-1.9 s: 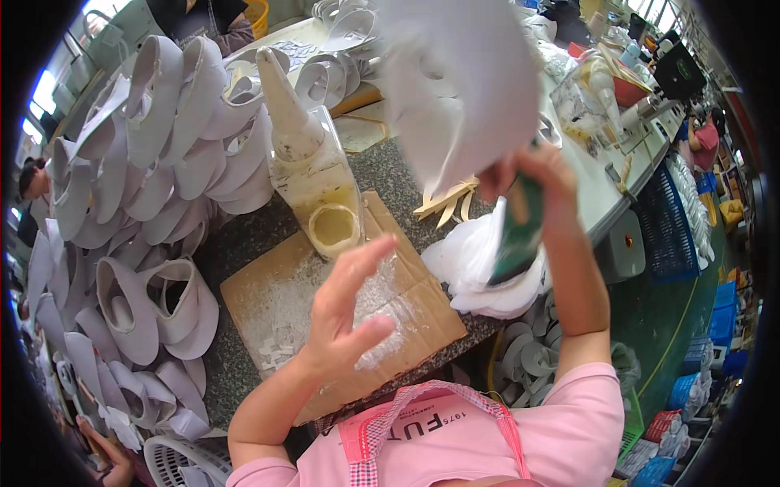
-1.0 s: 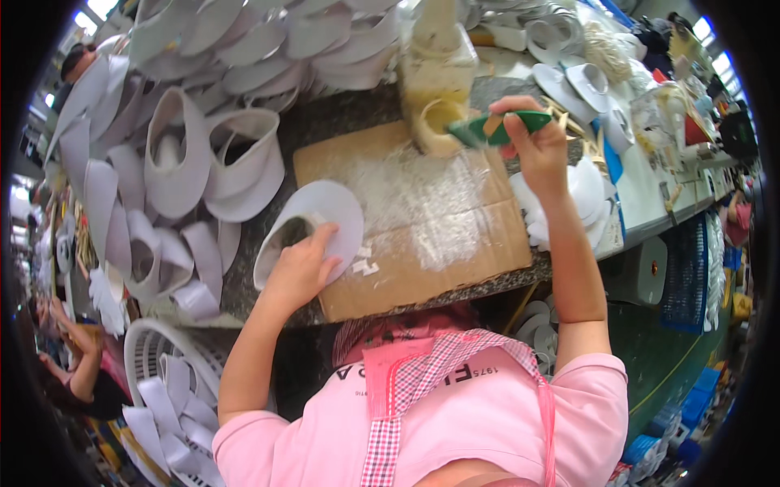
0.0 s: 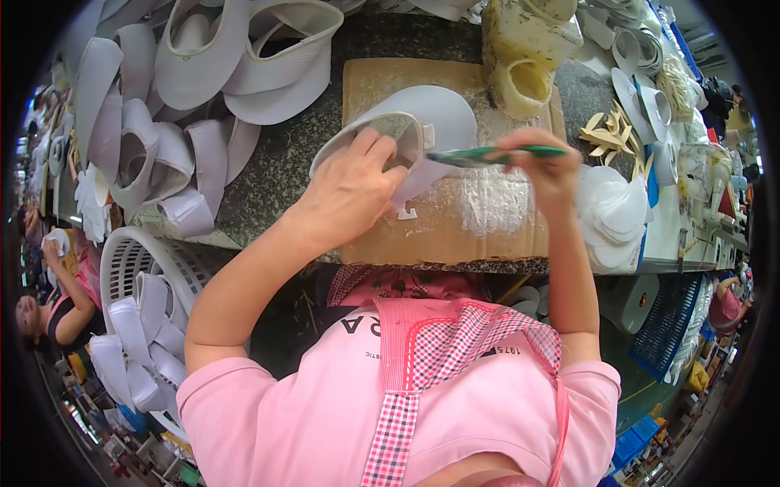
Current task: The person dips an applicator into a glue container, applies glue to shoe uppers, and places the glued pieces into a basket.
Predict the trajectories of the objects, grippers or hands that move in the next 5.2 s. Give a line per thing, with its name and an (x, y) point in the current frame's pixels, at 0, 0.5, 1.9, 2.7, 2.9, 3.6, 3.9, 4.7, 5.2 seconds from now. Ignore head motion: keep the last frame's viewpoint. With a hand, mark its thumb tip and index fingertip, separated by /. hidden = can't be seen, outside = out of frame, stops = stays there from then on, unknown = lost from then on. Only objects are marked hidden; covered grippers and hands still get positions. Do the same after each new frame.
green glue brush: (490, 156) (455, 94) (500, 126) (560, 100) (561, 117) (607, 102) (556, 140) (560, 181) (499, 146)
white shoe upper: (400, 140) (390, 144) (386, 119) (392, 93) (382, 96) (372, 133) (373, 152) (392, 164) (408, 162)
left hand: (389, 200)/(395, 174) (382, 204)/(390, 176) (307, 110)/(394, 104) (452, 87)/(425, 98) (451, 108)/(413, 127) (443, 180)/(458, 139) (429, 184)/(416, 156) (396, 128)/(404, 111) (325, 91)/(434, 113)
right hand: (522, 145)/(513, 134) (464, 106)/(452, 99) (511, 131)/(499, 121) (574, 98)/(570, 89) (579, 116)/(572, 105) (628, 105)/(622, 89) (572, 154)/(572, 136) (567, 177)/(562, 165) (527, 172)/(518, 154)

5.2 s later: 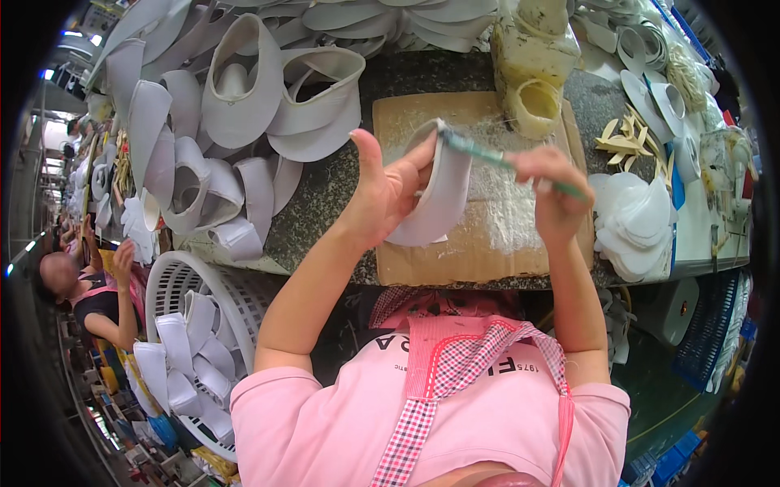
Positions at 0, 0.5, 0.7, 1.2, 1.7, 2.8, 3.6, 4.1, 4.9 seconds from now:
green glue brush: (506, 162) (503, 167) (484, 164) (513, 179) (488, 182) (587, 259) (534, 261) (526, 201) (505, 184)
white shoe upper: (429, 185) (406, 172) (366, 189) (299, 246) (317, 235) (392, 354) (340, 288) (401, 208) (432, 188)
left hand: (351, 129)/(452, 140) (320, 125)/(446, 109) (267, 169)/(408, 108) (201, 276)/(322, 171) (237, 254)/(321, 162) (355, 471)/(452, 290) (392, 425)/(406, 237) (463, 232)/(433, 157) (349, 126)/(447, 132)
right hand: (533, 181)/(524, 167) (543, 171)/(535, 166) (549, 182)/(528, 146) (583, 189)/(560, 155) (548, 212)/(547, 159) (617, 276)/(632, 254) (562, 276)/(584, 252) (537, 200)/(544, 185) (515, 209)/(514, 204)

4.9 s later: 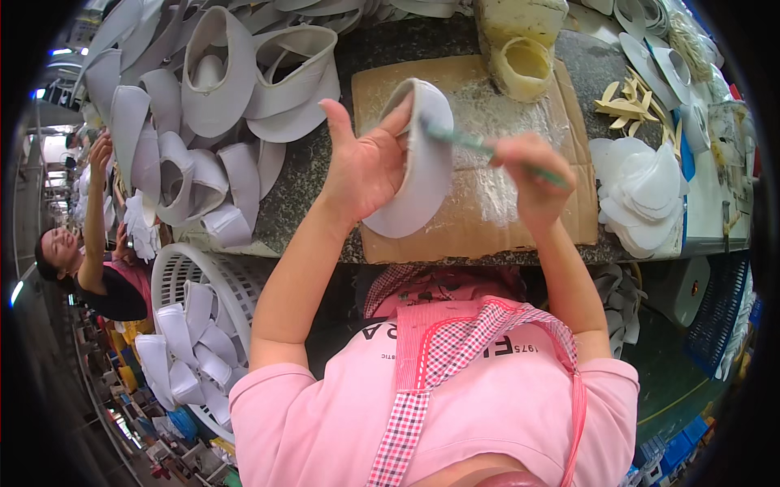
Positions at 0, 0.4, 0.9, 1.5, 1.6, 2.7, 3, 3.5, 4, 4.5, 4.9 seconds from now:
green glue brush: (487, 149) (441, 210) (479, 184) (446, 215) (443, 215) (508, 176) (484, 217) (482, 202) (456, 187) (493, 92) (494, 112)
white shoe upper: (411, 158) (400, 149) (416, 167) (399, 170) (399, 170) (402, 154) (439, 163) (436, 160) (379, 149) (168, 254) (170, 270)
left hand: (313, 102)/(423, 99) (300, 101)/(417, 94) (369, 92)/(445, 111) (349, 174)/(333, 175) (346, 182)/(332, 182) (355, 185)/(353, 167) (394, 190)/(396, 166) (407, 210)/(409, 185) (335, 183)/(335, 165) (188, 277)/(167, 260) (192, 290)/(168, 274)
right hand: (501, 175)/(499, 170) (467, 207)/(456, 207) (491, 212)/(479, 202) (464, 234)/(450, 229) (461, 235)/(446, 230) (514, 184)/(511, 171) (487, 193)/(484, 184) (480, 178)/(474, 172) (452, 151)/(445, 143) (509, 76)/(494, 57) (522, 101)/(501, 85)

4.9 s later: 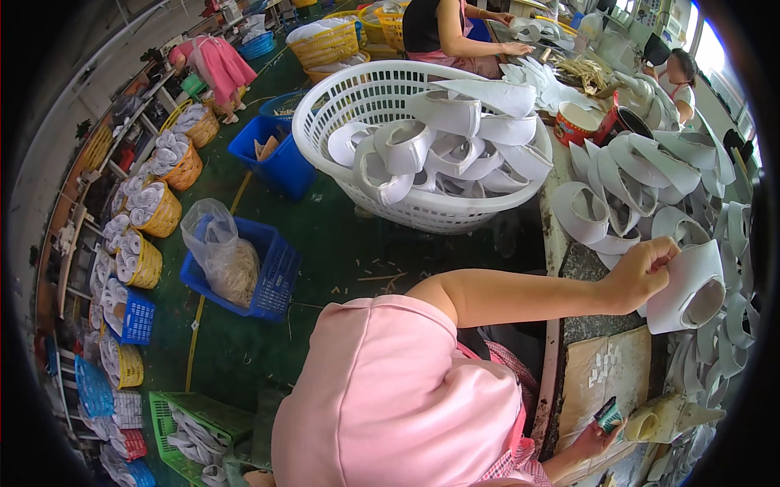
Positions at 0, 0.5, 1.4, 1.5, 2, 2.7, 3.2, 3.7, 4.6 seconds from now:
green glue brush: (608, 416) (601, 424) (637, 444) (636, 471) (629, 396) (599, 461) (642, 398) (643, 398) (634, 371)
white shoe upper: (685, 287) (676, 295) (665, 352) (660, 353) (651, 371) (681, 349) (631, 387) (624, 365) (616, 377)
left hand: (661, 276)/(675, 269) (650, 280)/(667, 247) (663, 311)/(674, 318) (668, 319)/(674, 328) (671, 354)/(672, 364) (661, 366)/(668, 375) (599, 402)/(604, 400) (596, 370)/(612, 374) (581, 378)/(590, 376)
right hand: (615, 432)/(624, 419) (608, 440)/(615, 427) (639, 465)/(647, 459) (629, 476)/(638, 471) (620, 403)/(630, 397) (612, 467)/(618, 459) (645, 398)/(646, 398) (648, 397)/(651, 394) (633, 383)/(638, 376)

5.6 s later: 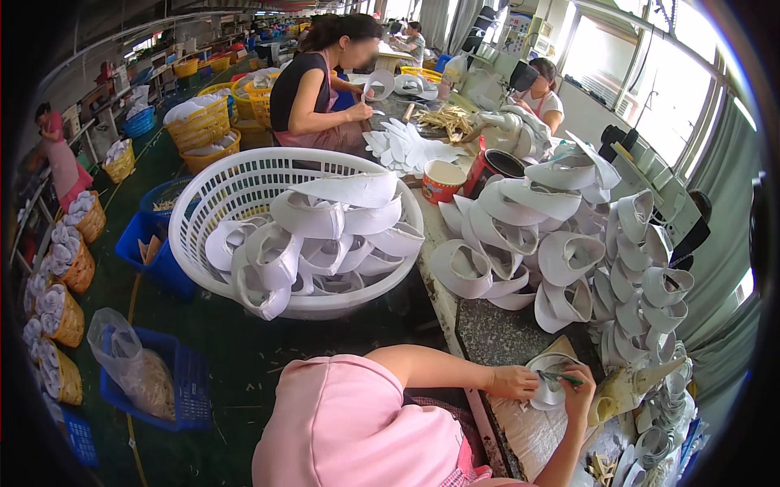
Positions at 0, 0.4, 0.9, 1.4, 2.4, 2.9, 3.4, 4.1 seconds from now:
green glue brush: (561, 377) (557, 379) (554, 400) (556, 389) (535, 447) (561, 456) (555, 450) (564, 440)
white shoe upper: (551, 380) (555, 379) (553, 387) (547, 381) (592, 354) (643, 235) (599, 233) (574, 257)
left hand: (522, 398)/(526, 393) (521, 399)/(525, 394) (519, 404)/(523, 399) (512, 395)/(527, 394) (577, 334)/(583, 333) (630, 173)/(636, 172) (567, 232)/(570, 226) (543, 287)/(540, 285)
right hand: (563, 382)/(566, 375) (562, 384)/(565, 379) (557, 404)/(562, 399) (560, 393)/(563, 386) (545, 449)/(543, 448) (575, 460)/(571, 456) (564, 458)/(567, 452) (579, 444)/(581, 438)

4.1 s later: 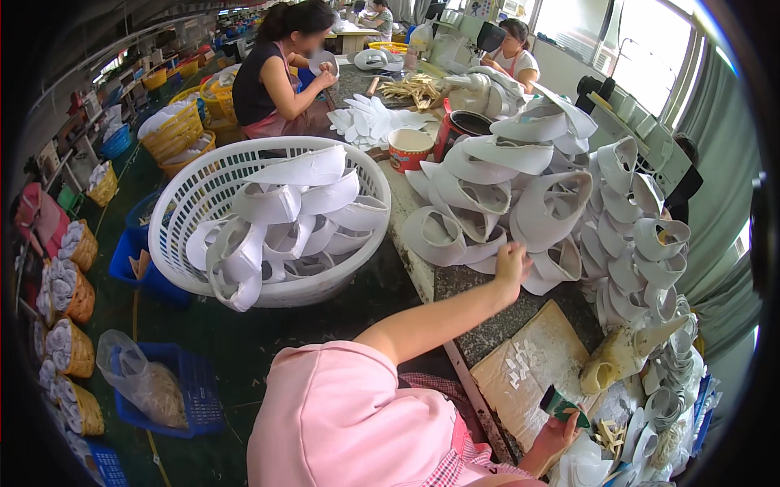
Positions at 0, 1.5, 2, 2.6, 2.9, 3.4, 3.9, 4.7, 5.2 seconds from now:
green glue brush: (563, 409) (642, 467) (653, 460) (656, 442) (616, 386) (622, 404) (555, 388) (612, 394) (568, 380)
white shoe upper: hidden (643, 445) (659, 443) (578, 346) (551, 299) (524, 349) (522, 352) (537, 343) (541, 337)
left hand: (523, 247)/(520, 245) (552, 387)/(564, 384) (558, 369)/(561, 369) (571, 366)/(593, 346) (542, 326)/(556, 308) (509, 366)/(530, 358) (510, 370)/(520, 365) (545, 358)/(544, 351) (565, 303)/(554, 339)
right hand: (579, 413)/(581, 406) (658, 462)/(655, 461) (664, 444)/(659, 448) (677, 433)/(664, 435) (621, 382)/(623, 378) (629, 408)/(630, 402) (564, 379)/(564, 373) (619, 395)/(620, 390) (568, 382)/(572, 374)

